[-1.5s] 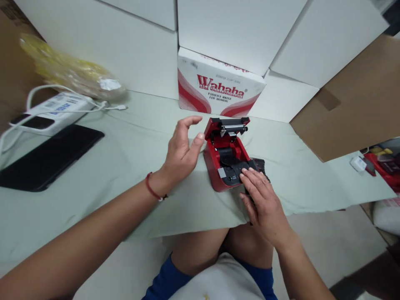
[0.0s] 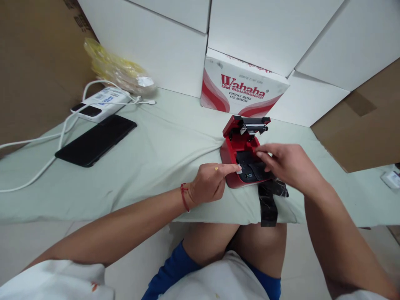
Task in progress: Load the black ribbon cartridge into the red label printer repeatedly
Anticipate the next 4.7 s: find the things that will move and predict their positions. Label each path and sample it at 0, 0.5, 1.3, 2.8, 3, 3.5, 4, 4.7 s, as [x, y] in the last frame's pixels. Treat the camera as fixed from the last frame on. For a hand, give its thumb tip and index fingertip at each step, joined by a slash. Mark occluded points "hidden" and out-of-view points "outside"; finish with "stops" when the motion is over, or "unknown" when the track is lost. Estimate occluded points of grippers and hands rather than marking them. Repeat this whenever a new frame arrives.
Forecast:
black ribbon roll with smooth tail: [244, 157] [262, 152] hidden hidden [295, 186] stops
black ribbon roll with long crinkled tail: [267, 190] [267, 190] [272, 176] [241, 152] [242, 153] [243, 153] [243, 154] [244, 157]
left hand: [223, 176]/[239, 169] [221, 156]/[207, 164] [215, 161]/[207, 162] [213, 162]/[209, 164] [214, 157]/[213, 158] [220, 130]/[231, 122] [224, 158]/[238, 162] [237, 179]/[241, 179]
right hand: [258, 154]/[252, 156] [266, 159]/[259, 148] [274, 176]/[267, 173] [260, 175]/[250, 166] [259, 197]/[250, 182] [257, 196]/[251, 178] [257, 196]/[251, 179] [258, 189]/[251, 179]

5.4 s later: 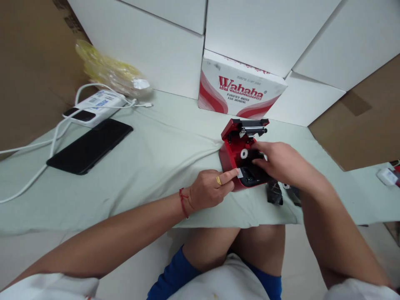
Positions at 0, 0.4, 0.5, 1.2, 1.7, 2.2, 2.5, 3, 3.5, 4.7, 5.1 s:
red label printer with hinged lid: [242, 155] [246, 156] [247, 156] [248, 156] [237, 152] [238, 153] [246, 156] [248, 156] [251, 158] [245, 153] [246, 156]
black ribbon roll with long crinkled tail: [251, 155] [294, 188] [276, 185] [269, 192] stops
black ribbon roll with crinkled tail: [274, 191] [274, 191] [274, 191] [289, 170] [245, 153] [242, 157] [243, 154] [244, 154] hidden [243, 156] [242, 155]
left hand: [225, 182]/[227, 190] [225, 182]/[229, 190] [224, 182]/[228, 190] [225, 180]/[227, 189] [225, 182]/[229, 188] [227, 182]/[230, 188] [222, 180]/[231, 186] [238, 120]/[234, 111] [241, 167]/[248, 165] [230, 179]/[236, 183] [220, 162]/[212, 170]
right hand: [257, 160]/[252, 152] [298, 192]/[295, 183] [279, 188]/[272, 184] [291, 175]/[283, 169] [253, 156]/[244, 150] [248, 157]/[238, 152] [264, 196]/[255, 184] [261, 198]/[258, 178] [261, 197]/[256, 179] [260, 163]/[253, 157] [245, 156]/[240, 154]

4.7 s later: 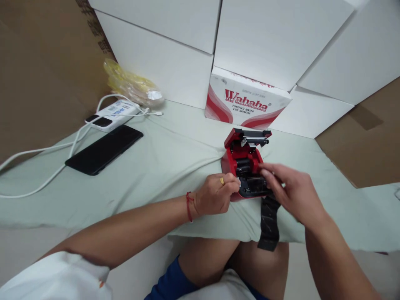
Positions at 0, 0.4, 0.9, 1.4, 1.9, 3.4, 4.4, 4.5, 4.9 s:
red label printer with hinged lid: [245, 163] [246, 166] [246, 166] [246, 166] [246, 166] [249, 163] [250, 164] [247, 165] [252, 169]
black ribbon roll with long crinkled tail: [269, 207] [269, 207] [269, 207] [273, 205] [289, 180] [248, 165] [247, 164] [244, 164] hidden
black ribbon roll with crinkled tail: [244, 166] [244, 164] [300, 182] [281, 185] stops
left hand: [230, 189]/[236, 193] [222, 171]/[213, 178] [218, 167]/[209, 171] [217, 171]/[220, 182] [217, 173]/[221, 181] [241, 197]/[243, 192] [227, 146]/[228, 134] [233, 135]/[235, 125] [242, 155]/[248, 149]
right hand: [261, 174]/[254, 167] [247, 165]/[242, 163] [303, 187]/[295, 182] [277, 201]/[269, 192] [291, 187]/[280, 177] [250, 204]/[242, 189] [247, 199]/[240, 181] [250, 200]/[245, 182] [254, 207]/[250, 189]

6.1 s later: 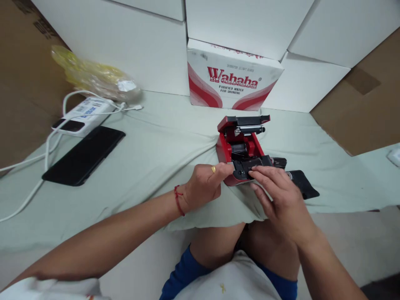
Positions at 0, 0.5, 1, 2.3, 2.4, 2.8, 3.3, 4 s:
black ribbon roll with long crinkled tail: [239, 150] [243, 147] hidden [265, 187] stops
black ribbon roll with crinkled tail: [279, 163] [279, 163] [279, 163] [306, 162] [306, 160] [241, 147] [237, 148] [237, 151]
left hand: [218, 175]/[233, 175] [214, 160]/[202, 171] [208, 148]/[201, 152] [206, 161]/[213, 168] [211, 169]/[217, 178] [216, 178]/[220, 189] [215, 180]/[222, 188] [214, 133]/[218, 124]
right hand: [258, 185]/[249, 173] [242, 150]/[238, 145] unknown

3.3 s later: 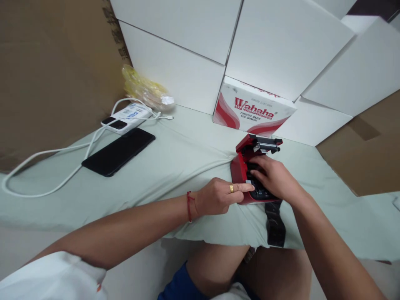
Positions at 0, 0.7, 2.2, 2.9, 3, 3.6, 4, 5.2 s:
red label printer with hinged lid: [251, 167] [257, 169] [258, 174] [259, 173] [259, 175] [255, 172] stops
black ribbon roll with crinkled tail: [252, 167] [258, 171] [258, 172] [257, 172] [256, 171] [255, 171] [250, 165] [297, 197]
left hand: [232, 193]/[237, 202] [242, 152]/[245, 145] [247, 148]/[246, 137] [243, 188]/[264, 181] [239, 188]/[259, 185] [236, 189]/[251, 189] [226, 168]/[215, 175] [222, 176]/[225, 181]
right hand: [254, 171]/[248, 164] [271, 210]/[266, 191] [270, 214]/[267, 191] [272, 212]/[267, 193] [272, 213]/[267, 193] [273, 193]/[266, 187] [258, 168]/[250, 165] [308, 204]/[302, 197]

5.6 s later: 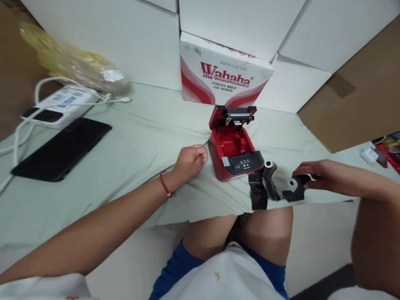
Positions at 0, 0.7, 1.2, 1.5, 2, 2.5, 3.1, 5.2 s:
black ribbon roll with smooth tail: [299, 182] [235, 146] [230, 146] [230, 146] [232, 151] [230, 145] hidden [293, 171]
left hand: [198, 159]/[203, 164] [198, 161]/[203, 167] [199, 161]/[203, 168] [197, 157]/[204, 164] [230, 144]/[235, 147] [216, 120]/[229, 106] [223, 150]/[231, 140] [197, 146]/[199, 141]
right hand: [297, 180]/[286, 178] [243, 148]/[233, 139] [240, 152]/[234, 145] [247, 185]/[238, 168] [249, 183]/[240, 167] [248, 184]/[240, 166] [250, 184]/[242, 167] [297, 166]/[294, 165]

